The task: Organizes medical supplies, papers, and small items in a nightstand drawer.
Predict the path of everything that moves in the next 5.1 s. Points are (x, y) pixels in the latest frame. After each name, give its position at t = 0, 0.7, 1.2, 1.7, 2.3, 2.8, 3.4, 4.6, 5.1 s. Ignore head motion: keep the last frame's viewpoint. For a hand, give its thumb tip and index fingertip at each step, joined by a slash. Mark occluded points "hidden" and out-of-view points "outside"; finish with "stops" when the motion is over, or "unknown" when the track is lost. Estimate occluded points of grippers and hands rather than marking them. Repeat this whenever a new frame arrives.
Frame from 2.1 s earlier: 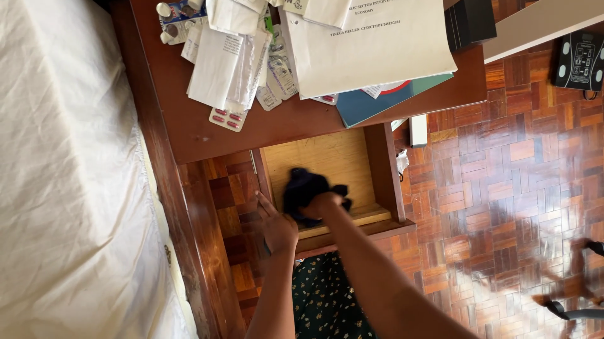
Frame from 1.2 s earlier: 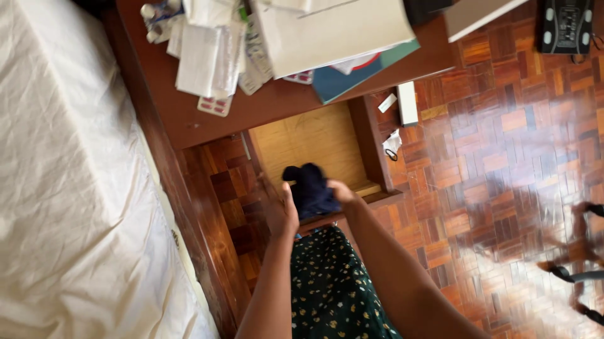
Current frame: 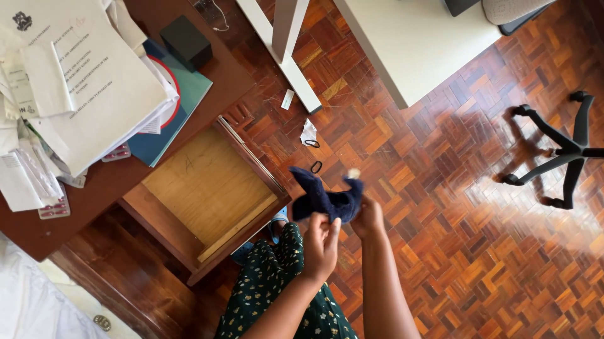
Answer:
dark navy cloth: (327, 200) (345, 211) (348, 197) (278, 225) (211, 178) (211, 192) (215, 175) (248, 158) (278, 188)
left hand: (337, 220)/(334, 221) (342, 236)/(332, 234) (317, 241)/(309, 215) (266, 236)/(272, 227) (187, 223)/(148, 222) (193, 245)/(168, 238) (191, 243)/(166, 235) (200, 242)/(171, 239) (201, 245)/(170, 238)
right hand: (357, 195)/(349, 195) (380, 216)/(374, 205) (359, 209)/(358, 203) (290, 257)/(284, 234) (208, 170)/(223, 143) (187, 186)/(187, 160) (183, 198)/(166, 185) (226, 162)/(210, 153) (257, 209)/(262, 201)

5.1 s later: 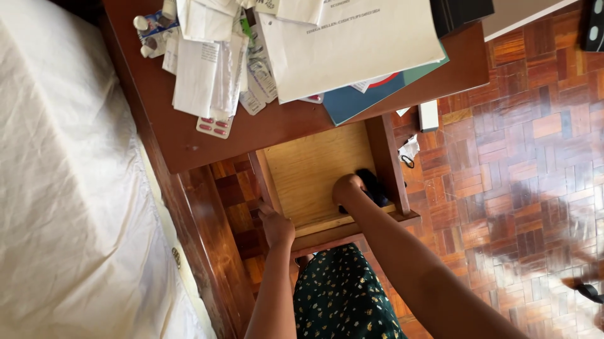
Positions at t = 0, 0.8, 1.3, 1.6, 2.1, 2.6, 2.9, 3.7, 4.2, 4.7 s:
dark navy cloth: (368, 189) (313, 195) (414, 261) (333, 248) (327, 245) (443, 214) (396, 193) (381, 163) (402, 215) (395, 257)
left hand: (285, 219)/(256, 200) (290, 220)/(256, 196) (286, 222)/(266, 201) (283, 236)/(278, 232) (277, 238)/(276, 234) (295, 239)/(278, 227) (355, 238)/(346, 224) (344, 224)/(334, 212) (340, 227)/(329, 217) (337, 244)/(330, 219)
right hand: (338, 203)/(343, 195) (311, 231)/(306, 224) (392, 271)/(375, 251) (335, 264)/(324, 227) (318, 254)/(302, 234) (433, 219)/(447, 189) (386, 192)/(401, 166) (372, 157)/(385, 130) (400, 238)/(383, 210) (398, 276)/(399, 247)

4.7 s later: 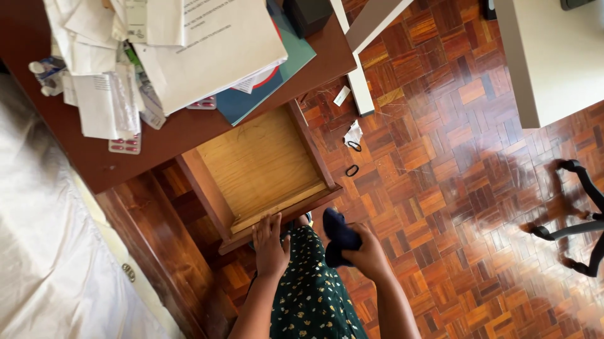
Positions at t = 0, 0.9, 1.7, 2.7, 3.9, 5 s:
dark navy cloth: (339, 237) (313, 197) (301, 208) (294, 222) (287, 229) (278, 270)
left hand: (288, 234)/(279, 213) (303, 197)/(305, 187) (299, 201)/(300, 192) (300, 204)/(298, 196) (290, 210)/(289, 199) (268, 219)/(259, 213)
right hand: (343, 254)/(342, 227) (326, 193)/(321, 187) (323, 189)/(308, 189) (306, 201)/(300, 208) (291, 210)/(289, 218) (291, 259)/(286, 253)

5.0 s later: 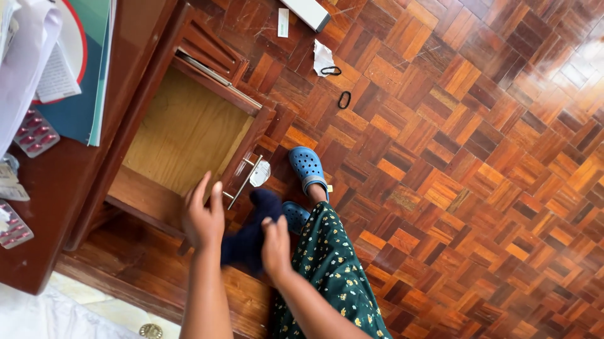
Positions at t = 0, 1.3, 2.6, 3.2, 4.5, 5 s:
dark navy cloth: (253, 232) (195, 225) (235, 133) (267, 92) (280, 98) (263, 96)
left hand: (218, 184)/(209, 175) (165, 212)/(181, 195) (170, 223)/(157, 204) (175, 218)/(173, 207) (210, 220)/(211, 210) (214, 223)/(212, 214)
right hand: (265, 218)/(262, 207) (193, 226)/(193, 214) (247, 118)/(237, 116) (288, 90)/(282, 82) (256, 50)/(257, 51) (237, 91)/(251, 60)

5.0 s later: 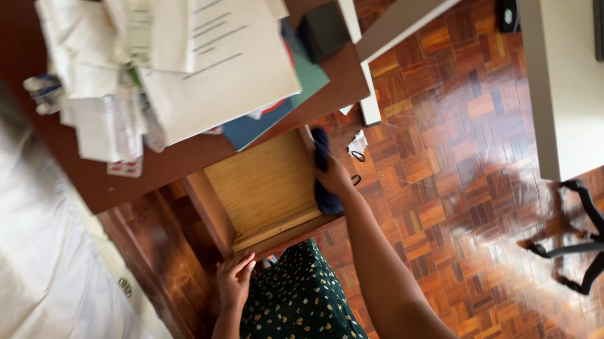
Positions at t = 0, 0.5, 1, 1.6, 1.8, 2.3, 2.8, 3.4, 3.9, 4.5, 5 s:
dark navy cloth: (325, 174) (264, 232) (177, 286) (216, 248) (197, 225) (189, 199) (199, 231) outside outside (303, 266) outside
left hand: (253, 262)/(252, 254) (233, 263)/(240, 247) (157, 294)/(174, 274) (241, 250)/(240, 250) (229, 225)/(222, 218) (221, 179)/(197, 166) (230, 252)/(216, 224) outside/(226, 324) outside/(185, 308) (235, 313)/(254, 248) (263, 201)/(264, 183)
right hand: (312, 167)/(322, 153) (256, 266)/(264, 242) (230, 254)/(240, 238) (241, 262)/(246, 239) (240, 264)/(246, 241) (236, 268)/(242, 245) (236, 275)/(242, 257) (252, 337)/(225, 301) outside/(250, 300) (317, 262)/(343, 208) outside

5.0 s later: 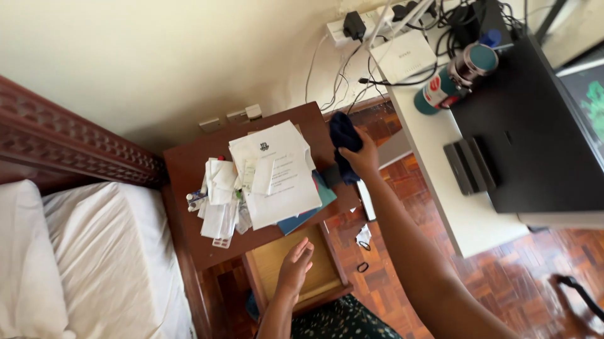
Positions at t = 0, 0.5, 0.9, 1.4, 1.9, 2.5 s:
dark navy cloth: (344, 145) (323, 122) stops
pale green printed paper packet: (249, 173) (249, 173) (249, 173) (249, 173) (257, 170) (243, 184)
left hand: (310, 246)/(306, 238) (320, 244)/(313, 241) (313, 247)/(307, 242) (278, 279)/(275, 275) (259, 289)/(257, 283) (273, 277)/(270, 272)
right hand: (341, 150)/(354, 127) (316, 152)/(318, 134) (313, 236)/(314, 232) (254, 176)/(287, 154) (260, 175)/(267, 166) (311, 191)/(337, 173)

